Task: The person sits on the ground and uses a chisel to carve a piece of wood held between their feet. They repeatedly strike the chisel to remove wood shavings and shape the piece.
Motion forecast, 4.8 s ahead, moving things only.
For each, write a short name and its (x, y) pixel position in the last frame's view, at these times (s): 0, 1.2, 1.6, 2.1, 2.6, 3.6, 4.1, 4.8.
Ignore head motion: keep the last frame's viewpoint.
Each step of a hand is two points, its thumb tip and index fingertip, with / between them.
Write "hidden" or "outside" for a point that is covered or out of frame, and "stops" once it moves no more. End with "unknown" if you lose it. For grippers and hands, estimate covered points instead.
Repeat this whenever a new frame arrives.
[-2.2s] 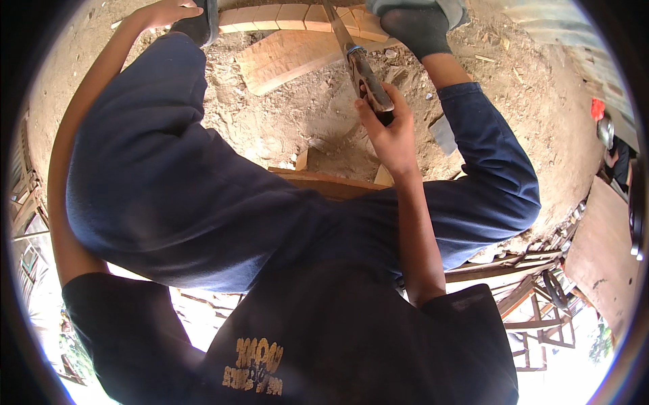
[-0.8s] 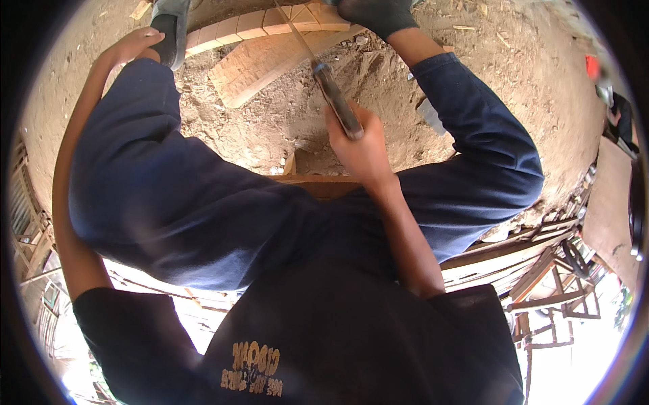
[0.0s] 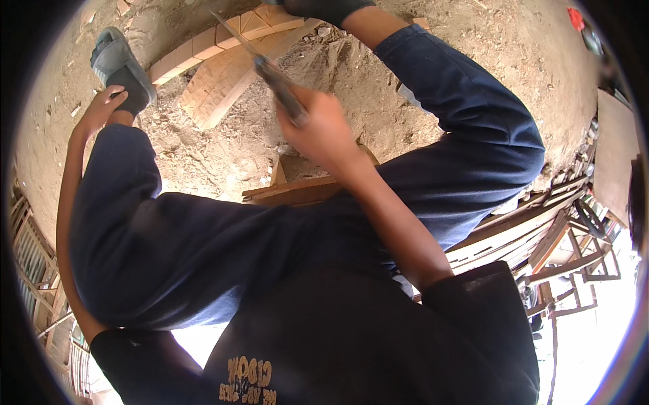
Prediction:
hand saw with dark handle and blue tie: (259, 62) (277, 82) (274, 87) (251, 54) (237, 36) (265, 73) (280, 82) (254, 38)
left hand: (124, 94)/(121, 89) (138, 97)/(119, 111) (132, 103)/(116, 116) (143, 95)/(128, 106) (142, 89)/(126, 100) (143, 91)/(124, 103) (140, 94)/(118, 105) (149, 81)/(129, 90)
right hand: (279, 104)/(285, 106) (290, 123)/(299, 129) (295, 132)/(306, 137) (273, 89)/(285, 101) (256, 68)/(269, 80) (283, 119)/(293, 128) (294, 126)/(303, 135) (270, 75)/(275, 85)

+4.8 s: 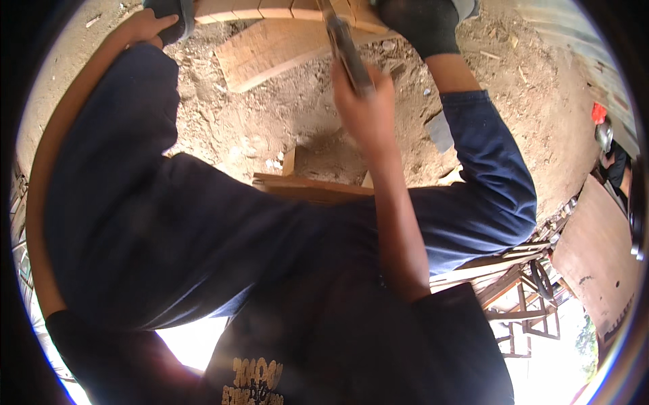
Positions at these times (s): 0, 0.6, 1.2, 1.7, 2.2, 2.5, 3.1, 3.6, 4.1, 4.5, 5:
hand saw with dark handle and blue tie: (334, 24) (348, 88) (323, 24) (315, 34) (340, 77) (318, 22) (347, 91) (328, 59) (319, 17) (317, 28) (323, 17)
left hand: (175, 21)/(147, 23) (154, 29)/(128, 35) (162, 25)/(133, 32) (150, 35)/(121, 46) (149, 32)/(118, 45) (146, 32)/(117, 44) (145, 30)/(116, 42) (140, 32)/(110, 46) (145, 27)/(115, 44) (142, 29)/(113, 43) (162, 19)/(134, 31)
right hand: (334, 70)/(333, 81) (350, 134)/(350, 137) (328, 68)/(331, 78) (323, 89)/(328, 89) (340, 132)/(344, 134) (316, 72)/(318, 74) (350, 149)/(352, 152) (327, 111)/(328, 119) (313, 73)/(311, 76) (316, 78)/(315, 79) (322, 56)/(325, 68)

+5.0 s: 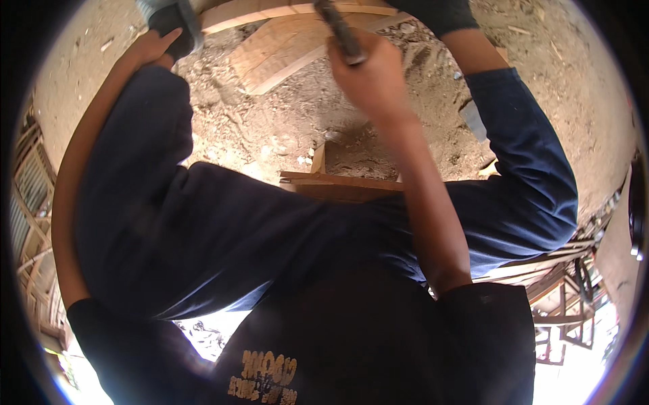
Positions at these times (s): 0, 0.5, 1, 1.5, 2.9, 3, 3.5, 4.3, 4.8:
hand saw with dark handle and blue tie: (327, 10) (340, 26) (357, 61) (378, 113) (361, 108) (352, 60) (344, 25) (340, 19) (330, 26)
left hand: (179, 32)/(156, 44) (190, 47)/(165, 57) (269, 206)/(233, 169) (179, 35)/(162, 46) (27, 204)/(27, 166) unknown
right hand: (332, 50)/(339, 62) (348, 70)/(350, 78) (372, 114)/(377, 125) (382, 163)/(383, 167) (369, 171)/(374, 168) (356, 113)/(363, 113) (359, 83)/(364, 95) (357, 73)/(359, 72) (341, 74)/(348, 91)

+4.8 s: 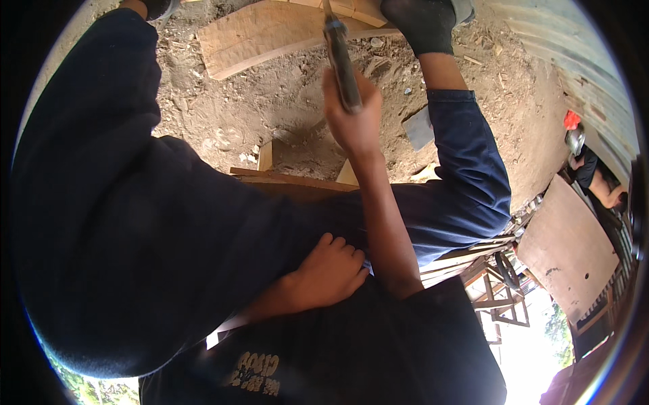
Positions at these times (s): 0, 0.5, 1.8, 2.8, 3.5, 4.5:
hand saw with dark handle and blue tie: (334, 26) (351, 59) (344, 45) (343, 78) (342, 74) (364, 64)
left hand: (364, 275)/(351, 268) (364, 266)/(349, 259) (306, 85)/(265, 45) (289, 55)/outside (286, 47)/outside (284, 44)/outside
right hand: (327, 74)/(328, 92) (347, 111)/(345, 125) (336, 92)/(335, 97) (336, 129)/(337, 133) (336, 122)/(335, 132) (346, 109)/(344, 123)

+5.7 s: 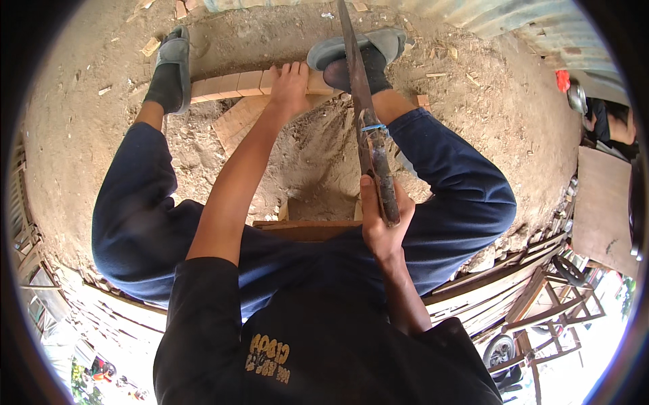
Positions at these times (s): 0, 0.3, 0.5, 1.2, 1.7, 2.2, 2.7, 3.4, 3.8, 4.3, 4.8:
hand saw with dark handle and blue tie: (368, 119) (348, 113) (333, 117) (334, 115) (328, 124) (320, 122) (306, 128) (305, 134) (307, 132) (294, 104) (297, 103)
left hand: (313, 103)/(305, 68) (285, 106)/(266, 58) (281, 110)/(264, 59) (308, 99)/(299, 62) (314, 101)/(298, 68) (274, 107)/(255, 62) (265, 68)/(244, 67) (270, 78)/(247, 68) (265, 76)/(247, 72) (270, 75)/(246, 64) (260, 79)/(243, 71)
right hand: (363, 179)/(369, 198) (347, 168)/(351, 183) (337, 164)/(341, 175) (337, 164)/(341, 175) (331, 172)/(335, 183) (326, 166)/(330, 177) (314, 166)/(318, 176) (311, 175)/(314, 183) (315, 175)/(317, 178) (301, 151)/(306, 159) (304, 142)/(308, 149)

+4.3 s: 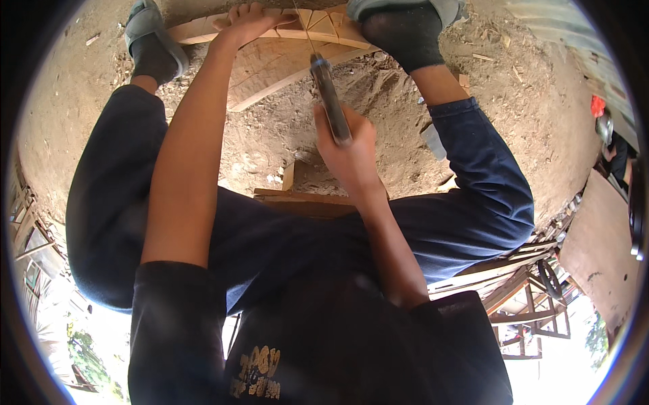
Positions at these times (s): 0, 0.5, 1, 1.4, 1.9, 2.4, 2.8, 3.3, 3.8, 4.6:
hand saw with dark handle and blue tie: (317, 62) (323, 61) (329, 101) (331, 118) (325, 90) (305, 49) (310, 44) (311, 53) (323, 107) (324, 104)
left hand: (286, 18)/(258, 3) (274, 22)/(253, 10) (277, 12)/(256, 4) (272, 17)/(252, 3) (270, 7)/(251, 6) (219, 12)/outside (265, 8)/outside unknown
right hand: (319, 122)/(325, 132) (325, 111)/(328, 120) (329, 146)/(333, 160) (331, 159)/(332, 158) (326, 138)/(328, 146) (303, 109)/(308, 110) (309, 104)/(311, 102) (303, 110)/(307, 116) (320, 152)/(322, 147) (321, 151)/(323, 148)

